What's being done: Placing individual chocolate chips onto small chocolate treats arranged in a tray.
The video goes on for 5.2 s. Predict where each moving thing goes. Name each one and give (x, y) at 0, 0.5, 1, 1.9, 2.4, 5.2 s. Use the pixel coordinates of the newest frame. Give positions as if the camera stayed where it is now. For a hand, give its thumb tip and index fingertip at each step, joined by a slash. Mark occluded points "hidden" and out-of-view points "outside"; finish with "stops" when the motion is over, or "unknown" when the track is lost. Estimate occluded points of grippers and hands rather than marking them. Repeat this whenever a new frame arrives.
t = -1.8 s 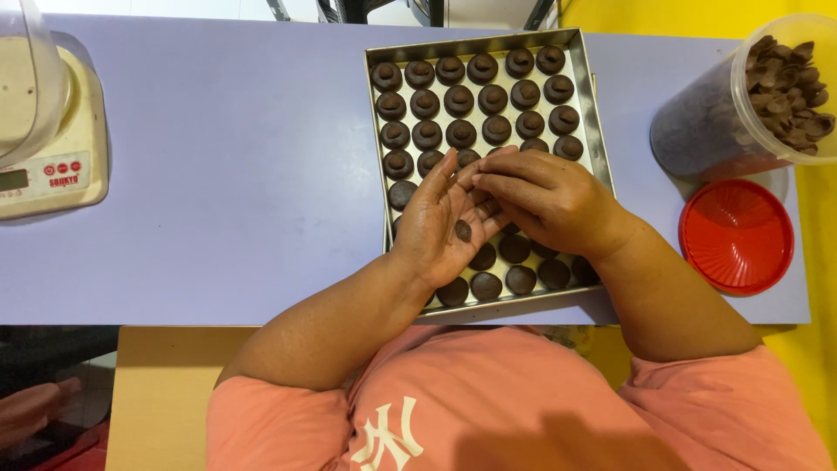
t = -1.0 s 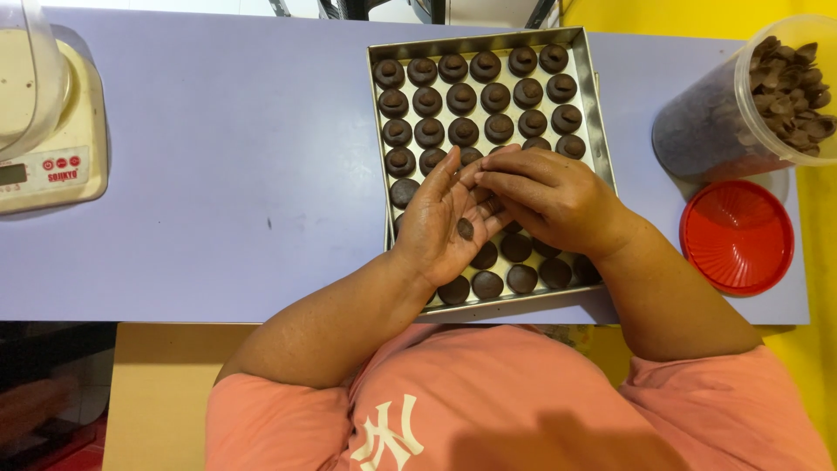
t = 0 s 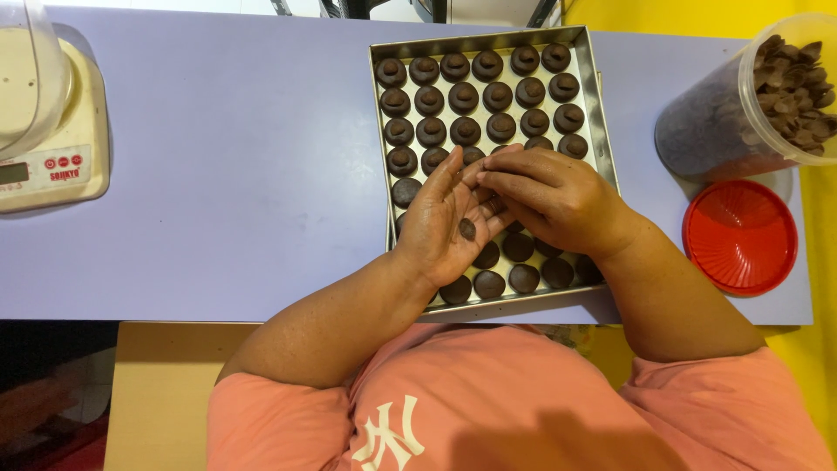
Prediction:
handful of chocolate chips: (467, 229) (466, 230) (467, 229) (436, 245) (437, 266) (443, 267)
left hand: (453, 145)/(511, 144) (454, 145)/(512, 144) (454, 145)/(512, 144) (406, 170)/(465, 150) (409, 198)/(463, 182) (421, 198)/(474, 183)
right hand: (497, 184)/(481, 179) (497, 184)/(481, 179) (496, 185)/(483, 178) (552, 142)/(539, 135) (521, 187)/(510, 181) unknown

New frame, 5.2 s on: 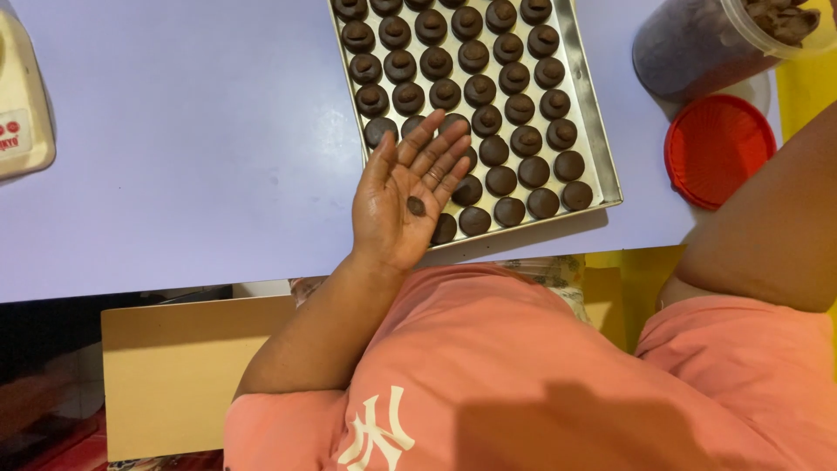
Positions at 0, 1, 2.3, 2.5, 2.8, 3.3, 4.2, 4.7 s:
handful of chocolate chips: (416, 205) (439, 172) (443, 187) (443, 186) (439, 188) (384, 177) (389, 175) (396, 177)
left hand: (385, 132)/(439, 114) (413, 118)/(469, 96) (413, 124)/(466, 108) (411, 126)/(463, 110) (408, 130)/(458, 116) (338, 132)/(393, 100) (344, 130)/(400, 100) (352, 130)/(408, 102)

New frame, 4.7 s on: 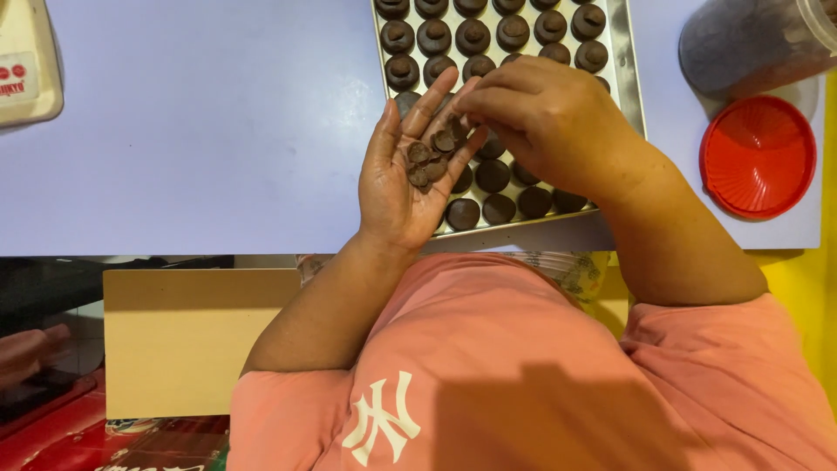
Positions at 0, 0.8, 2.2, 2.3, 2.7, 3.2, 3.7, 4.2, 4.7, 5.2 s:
handful of chocolate chips: (432, 156) (431, 159) (440, 155) (427, 150) (388, 145) (390, 144) (394, 143) (412, 130) (454, 119) (459, 132)
left hand: (391, 101)/(451, 75) (396, 99)/(455, 77) (409, 87)/(472, 71) (394, 85)/(456, 64) (345, 88)/(399, 52) (346, 87)/(401, 53) (352, 85)/(407, 51) (372, 64)/(429, 34) (410, 31)/(490, 0) (437, 26)/(516, 10)
right hand: (486, 110)/(460, 105) (469, 113)/(461, 113) (510, 91)/(498, 96) (508, 79)/(501, 84) (470, 102)/(457, 96) (451, 102)/(451, 99) (457, 99)/(454, 99) (492, 65)/(485, 60) (518, 94)/(496, 90) (472, 91)/(470, 92)

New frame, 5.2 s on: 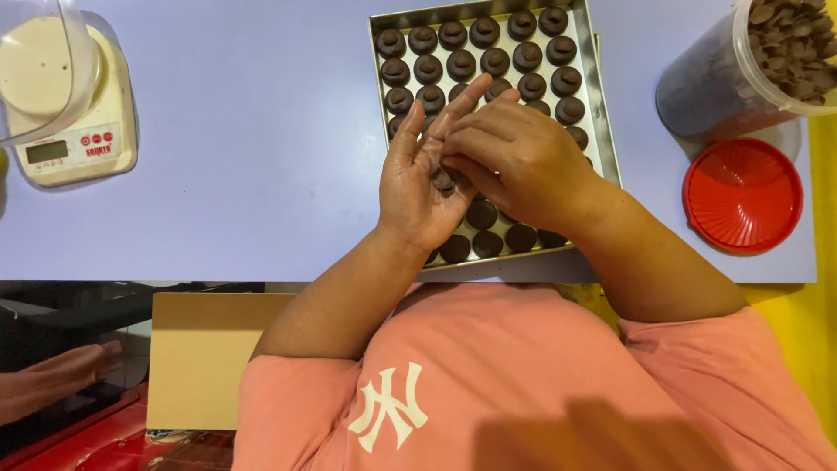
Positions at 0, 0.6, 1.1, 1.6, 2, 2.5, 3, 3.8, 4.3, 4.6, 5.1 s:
handful of chocolate chips: (443, 179) (382, 152) (358, 156) (364, 157) (370, 158) (408, 167) (424, 176) (439, 188) (413, 177) (417, 176) (424, 177)
single chocolate chip: hidden (395, 125) (368, 125) (376, 129) (382, 129) hidden hidden (501, 141) (486, 177) stops
left hand: (420, 99)/(488, 82) (326, 102)/(382, 68) (297, 109)/(348, 68) (305, 107)/(358, 70) (311, 108)/(365, 72) (357, 105)/(418, 76) (382, 113)/(444, 89) (410, 121)/(470, 109) (376, 119)/(428, 95) (380, 118)/(434, 95) (390, 116)/(444, 95)
right hand: (449, 149)/(448, 149) (457, 129)/(452, 127) (423, 153)/(407, 149) (414, 142)/(418, 148) (416, 130)/(416, 130) (434, 147)/(427, 134) (469, 119)/(449, 117) (503, 143)/(498, 129) (494, 179)/(491, 174) stops

